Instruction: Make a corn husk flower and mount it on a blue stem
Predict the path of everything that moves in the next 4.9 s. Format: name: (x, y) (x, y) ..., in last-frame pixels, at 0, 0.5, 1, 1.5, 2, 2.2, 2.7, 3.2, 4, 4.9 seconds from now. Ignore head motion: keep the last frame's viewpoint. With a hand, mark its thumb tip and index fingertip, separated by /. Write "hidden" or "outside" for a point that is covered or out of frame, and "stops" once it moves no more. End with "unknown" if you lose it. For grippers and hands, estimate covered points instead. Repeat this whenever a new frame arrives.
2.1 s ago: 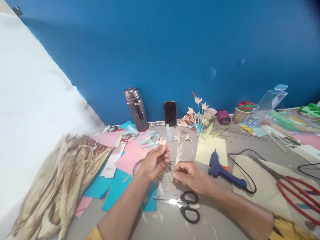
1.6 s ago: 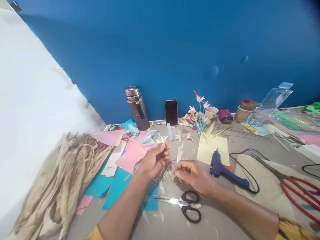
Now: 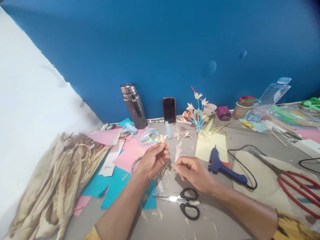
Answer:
corn husk flower on thin wire: (162, 139) (162, 139) (164, 140) (165, 141) (167, 142) (168, 143) (168, 143) (166, 142) (172, 145) (167, 143)
left hand: (166, 145)/(165, 145) (166, 144)/(166, 146) (170, 146)/(169, 147) (174, 148)/(171, 149) (174, 149)/(172, 151) (174, 149)/(173, 151) (173, 148)/(175, 150) (173, 147)/(173, 151) (178, 152)/(175, 156) (173, 149)/(171, 152)
right hand: (174, 168)/(178, 175) (174, 165)/(178, 174) (175, 164)/(176, 172) (175, 165)/(181, 176) (176, 165)/(182, 176) (176, 164)/(183, 175) (175, 159)/(180, 171) (176, 163)/(179, 173) (178, 161)/(180, 170) (179, 159)/(177, 160)

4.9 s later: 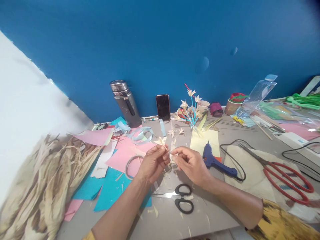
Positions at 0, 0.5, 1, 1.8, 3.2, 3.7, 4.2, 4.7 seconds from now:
corn husk flower on thin wire: (162, 141) (163, 142) (164, 143) (165, 144) (167, 145) stops
left hand: (167, 147)/(166, 151) (169, 146)/(168, 151) (170, 149)/(169, 151) (170, 148)/(171, 151) (174, 152)/(172, 153) (175, 153)/(172, 155) (175, 153)/(174, 155) (176, 152)/(175, 155)

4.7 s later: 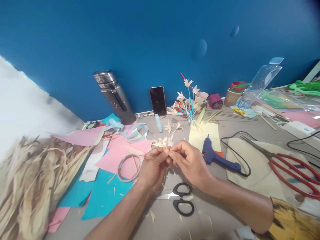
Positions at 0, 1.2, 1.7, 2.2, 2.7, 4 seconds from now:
corn husk flower on thin wire: (163, 143) (164, 142) (166, 149) (167, 149) (167, 147) (168, 138)
left hand: (171, 150)/(171, 152) (168, 149)/(167, 152) (169, 152)/(169, 155) (168, 155)/(168, 159) (169, 155)/(169, 158) (163, 156)/(169, 151)
right hand: (169, 151)/(172, 155) (168, 155)/(175, 156) (171, 151)/(172, 152) (170, 154)/(171, 159) (170, 155)/(173, 163) (167, 156)/(166, 159)

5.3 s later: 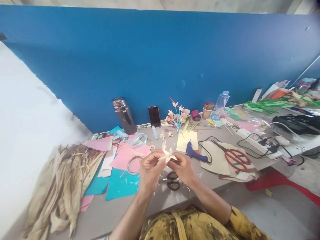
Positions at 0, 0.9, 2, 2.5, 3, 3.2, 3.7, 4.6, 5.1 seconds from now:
corn husk flower on thin wire: (168, 157) (155, 150) (172, 161) (167, 155) (166, 153) (166, 150) (166, 148) (167, 144) (159, 138)
left hand: (168, 159)/(166, 160) (163, 160)/(160, 162) (175, 163)/(179, 166) (174, 162)/(174, 159) (173, 162)/(176, 163) (173, 159)/(175, 161) (172, 158)/(174, 160) (175, 161)/(176, 162) (171, 154)/(170, 155)
right hand: (165, 161)/(167, 163) (173, 175)/(172, 179) (181, 170)/(180, 172) (178, 172)/(178, 176) (180, 171)/(177, 171) (187, 172)/(185, 172) (194, 172)/(190, 173) (192, 172)/(189, 175) (190, 169)/(185, 171)

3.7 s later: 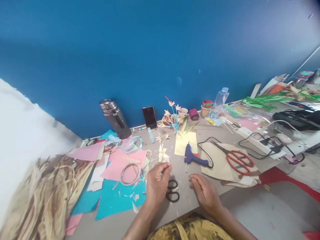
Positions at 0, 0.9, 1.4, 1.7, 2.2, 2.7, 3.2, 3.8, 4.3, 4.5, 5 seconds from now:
corn husk flower on thin wire: (163, 155) (163, 151) (155, 144) (157, 146) (154, 146) (147, 144) (148, 147) (149, 146) (148, 148) (148, 148) (151, 147)
left hand: (169, 167)/(172, 168) (172, 170)/(174, 171) (168, 162)/(167, 162) (169, 163)/(168, 164) (167, 160)/(165, 163) (163, 158)/(161, 159) (165, 161)/(162, 165) (155, 153)/(158, 153) (155, 154)/(155, 158) (157, 154)/(157, 159) (163, 158)/(162, 156)
right hand: (194, 180)/(190, 180) (192, 179)/(189, 183) (190, 177)/(184, 178) (171, 178)/(172, 182) (172, 176)/(173, 182) (175, 175)/(176, 181) (175, 180)/(177, 187) (175, 179)/(178, 187) (176, 179)/(178, 187) (176, 179)/(178, 187) (177, 178)/(179, 186)

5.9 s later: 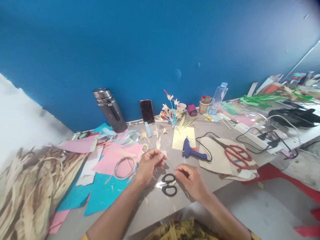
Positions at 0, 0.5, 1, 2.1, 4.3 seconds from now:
corn husk flower on thin wire: (144, 135) (137, 133) (141, 132) (146, 135) (125, 155)
large red-handled scissors: (230, 151) (230, 151) (230, 151) (230, 151) (244, 165)
left hand: (165, 154)/(163, 158) (158, 150)/(157, 154) (162, 152)/(161, 156) (169, 161)/(167, 163) (158, 149)/(156, 153)
right hand: (177, 171)/(177, 179) (184, 168)/(184, 176) (176, 163)/(173, 163) (173, 167)/(171, 170) (241, 171)/(218, 169)

